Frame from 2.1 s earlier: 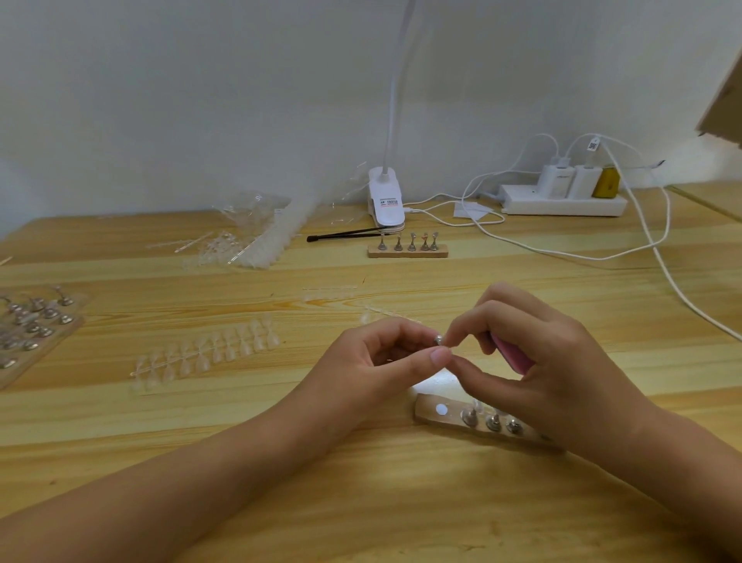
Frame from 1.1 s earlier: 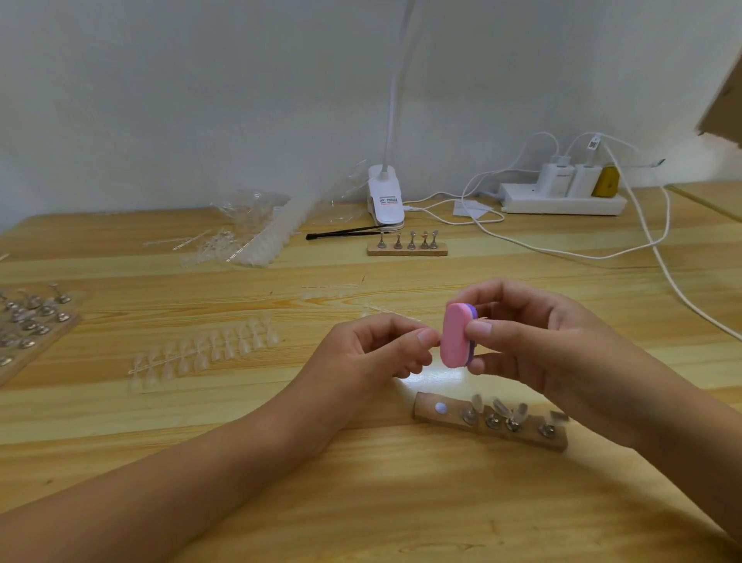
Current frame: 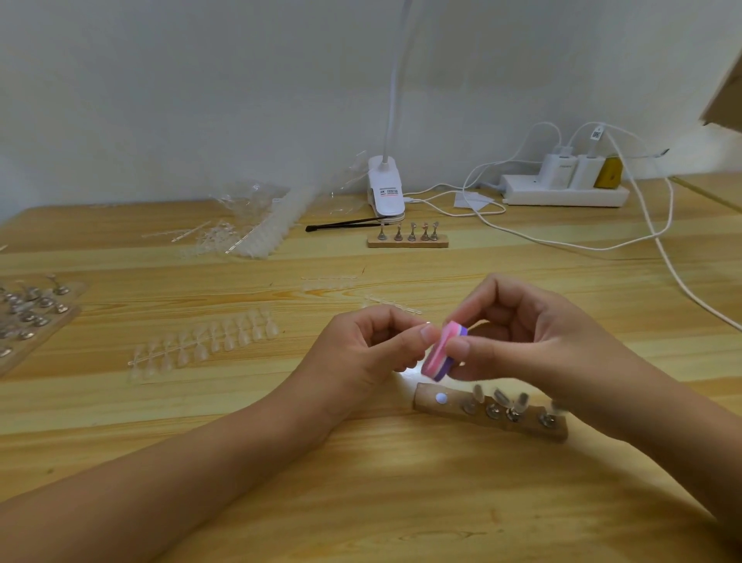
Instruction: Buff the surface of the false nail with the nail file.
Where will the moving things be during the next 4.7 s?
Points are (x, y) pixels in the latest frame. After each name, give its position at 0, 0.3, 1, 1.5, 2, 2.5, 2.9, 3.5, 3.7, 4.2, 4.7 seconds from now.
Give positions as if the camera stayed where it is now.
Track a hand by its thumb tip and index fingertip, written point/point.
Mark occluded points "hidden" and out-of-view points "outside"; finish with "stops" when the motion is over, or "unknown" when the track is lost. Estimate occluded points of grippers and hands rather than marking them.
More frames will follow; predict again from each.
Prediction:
pink and purple nail buffer: (444, 351) (455, 331) (461, 349) (456, 337) (458, 338) (457, 334) (461, 342) (464, 361) (456, 349) (435, 350) (441, 339)
false nail on metal holder: (431, 329) (434, 330) (442, 330) (438, 328) (439, 327) (438, 325) (440, 325) (441, 328) (441, 325) (436, 323) (427, 314)
left hand: (437, 330)/(440, 342) (441, 336)/(442, 343) (447, 331)/(452, 339) (445, 330)/(451, 336) (446, 332)/(451, 339) (437, 329)/(447, 334) (439, 333)/(448, 330) (440, 334)/(448, 337) (440, 330)/(450, 330) (436, 324)/(446, 325) (436, 318)/(438, 324)
right hand: (456, 354)/(451, 328) (466, 327)/(445, 307) (465, 340)/(446, 322) (464, 334)/(451, 317) (469, 333)/(452, 314) (469, 330)/(459, 311) (472, 331)/(464, 317) (471, 345)/(445, 328) (469, 340)/(453, 322) (456, 357)/(454, 332) (464, 347)/(465, 321)

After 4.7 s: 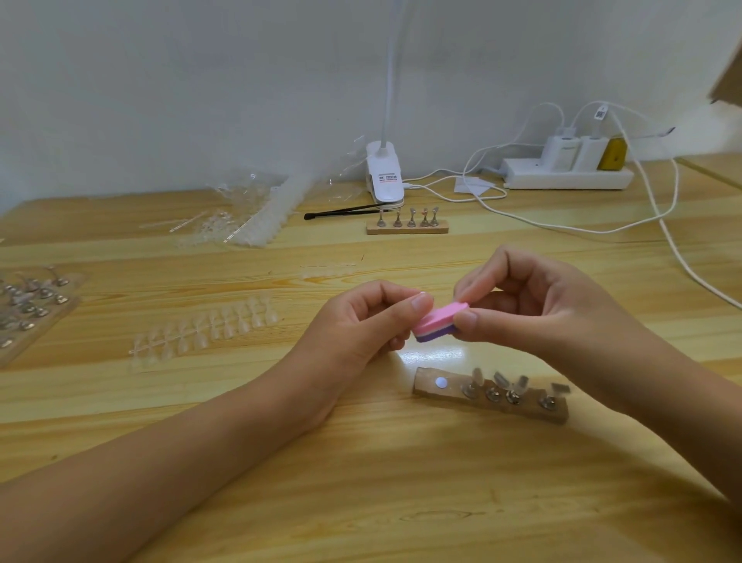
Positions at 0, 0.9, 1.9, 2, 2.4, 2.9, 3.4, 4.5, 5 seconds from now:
pink and purple nail buffer: (439, 322) (479, 298) (478, 298) (477, 298) (477, 298) (477, 298) hidden (484, 272) (463, 314)
false nail on metal holder: (425, 297) (441, 346) (441, 328) (443, 333) (450, 361) (441, 362) stops
false nail on metal holder: (472, 385) (472, 385) (472, 385) (472, 385) (472, 385) (473, 371) (474, 306) (441, 306) (444, 314)
left hand: (435, 301)/(437, 307) (447, 334)/(450, 348) (441, 340)/(450, 325) (441, 348)/(448, 332) (451, 370)/(450, 362) (454, 377)/(437, 356) (462, 355)/(452, 287) (439, 315)/(450, 311) (447, 323)/(450, 326)
right hand: (463, 329)/(464, 304) (489, 290)/(474, 287) (451, 343)/(453, 335) (452, 341)/(453, 334) (461, 361)/(463, 357) (461, 388)/(477, 376) (465, 318)/(467, 309) (503, 280)/(468, 249) (475, 316)/(447, 283)

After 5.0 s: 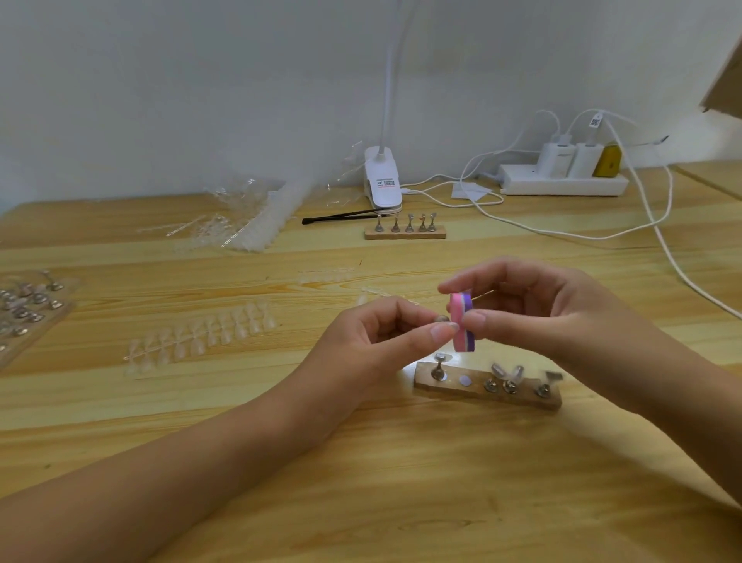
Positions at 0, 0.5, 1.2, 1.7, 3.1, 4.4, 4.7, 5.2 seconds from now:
pink and purple nail buffer: (461, 322) (467, 328) (469, 319) (467, 331) (466, 332) (475, 283) (478, 293) (440, 333)
false nail on metal holder: (443, 322) (446, 316) (441, 322) (443, 323) (439, 322) (444, 326) (441, 310) (437, 306)
left hand: (446, 330)/(448, 333) (447, 321)/(447, 328) (444, 331)/(445, 333) (452, 327)/(442, 335) (450, 329)/(438, 337) (457, 328)/(437, 338) (443, 317)/(440, 324) (436, 315)/(437, 325)
right hand: (473, 324)/(446, 291) (480, 325)/(452, 296) (476, 316)/(447, 287) (476, 324)/(444, 298) (475, 327)/(445, 302) (481, 282)/(476, 256) (488, 294)/(472, 265) (458, 342)/(446, 303)

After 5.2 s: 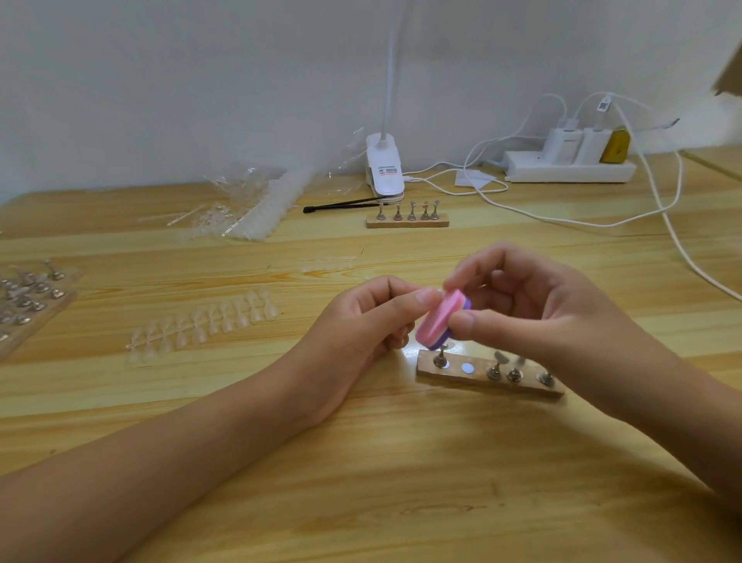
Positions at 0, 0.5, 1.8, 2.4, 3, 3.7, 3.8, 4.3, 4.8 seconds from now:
pink and purple nail buffer: (443, 319) (460, 286) (460, 286) (465, 283) (454, 299) (508, 242) (485, 284) (467, 297) (468, 295)
false nail on metal holder: (439, 293) (437, 290) (437, 287) (440, 291) (437, 291) (442, 300) (447, 308) (449, 317) (447, 307)
left hand: (439, 301)/(440, 311) (436, 300)/(432, 313) (439, 300)/(440, 309) (440, 301)/(440, 309) (437, 300)/(439, 311) (451, 321)/(452, 313) (454, 327)/(456, 323) (450, 314)/(457, 324) (443, 306)/(455, 313)
right hand: (461, 327)/(448, 289) (476, 294)/(467, 264) (479, 297)/(470, 260) (487, 286)/(472, 252) (470, 308)/(465, 277) (522, 230)/(513, 210) (491, 274)/(469, 253) (476, 294)/(456, 270) (480, 293)/(470, 272)

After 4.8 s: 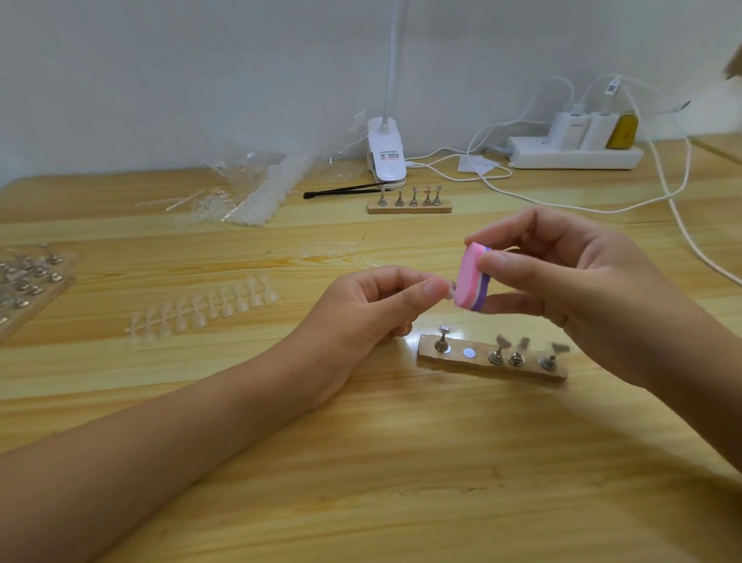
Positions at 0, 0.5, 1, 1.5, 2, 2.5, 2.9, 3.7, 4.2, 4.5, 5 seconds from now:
pink and purple nail buffer: (472, 276) (472, 279) (473, 276) (472, 272) (451, 291) (461, 273) (474, 270) (478, 302) (477, 295) (485, 251) (524, 297)
false nail on metal holder: (450, 290) (447, 285) (447, 283) (441, 280) (440, 278) (438, 273) (451, 290) (456, 305) (458, 306) (465, 311) (453, 303)
left hand: (446, 288)/(457, 296) (443, 284)/(454, 294) (438, 282)/(451, 291) (434, 279)/(447, 285) (433, 274)/(447, 285) (432, 271)/(447, 281) (452, 294)/(455, 295) (452, 303)/(463, 305) (459, 300)/(463, 303) (468, 317)/(473, 314) (459, 297)/(465, 309)
right hand: (484, 274)/(474, 253) (485, 283)/(483, 257) (488, 273)/(488, 250) (476, 273)/(489, 246) (477, 291)/(471, 267) (484, 271)/(481, 252) (500, 259)/(473, 234) (492, 287)/(454, 272) (486, 281)/(456, 265) (513, 241)/(481, 222) (499, 281)/(486, 248)

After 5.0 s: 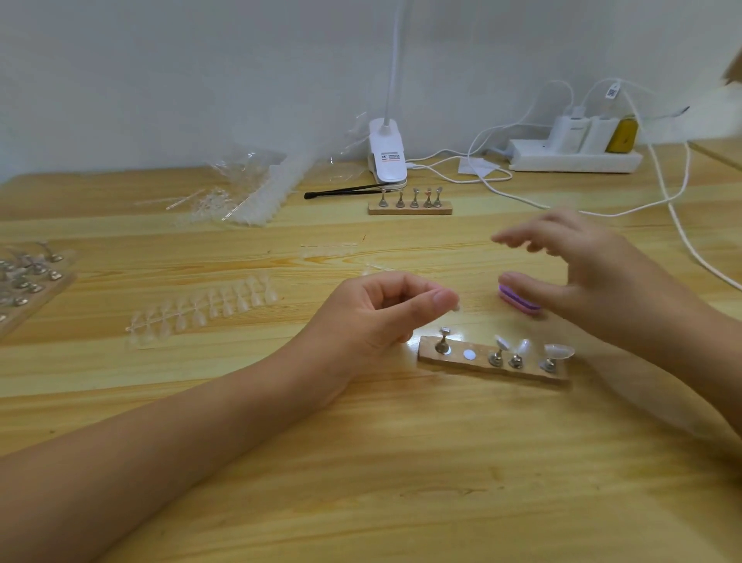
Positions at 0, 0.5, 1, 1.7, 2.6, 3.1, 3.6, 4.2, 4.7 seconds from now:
false nail on metal holder: (454, 304) (456, 313) (474, 339) stops
false nail on metal holder: (496, 354) (496, 354) (496, 354) (496, 354) (496, 354) (505, 344) (474, 299) (460, 281) (461, 292)
left hand: (460, 298)/(467, 310) (461, 304)/(456, 327) (426, 261)/(445, 267) (423, 257)/(447, 271) (432, 277)/(456, 279) (449, 352)/(464, 298) (474, 322)/(480, 287) (452, 289)/(478, 306) (454, 291)/(472, 301)
right hand: (499, 283)/(487, 250) (459, 324)/(447, 297) (478, 355)/(467, 331) (496, 387)/(474, 336) (489, 362)/(498, 337) (488, 353)/(489, 335) (471, 313)/(476, 299) (460, 303)/(456, 295) (494, 259)/(479, 240)

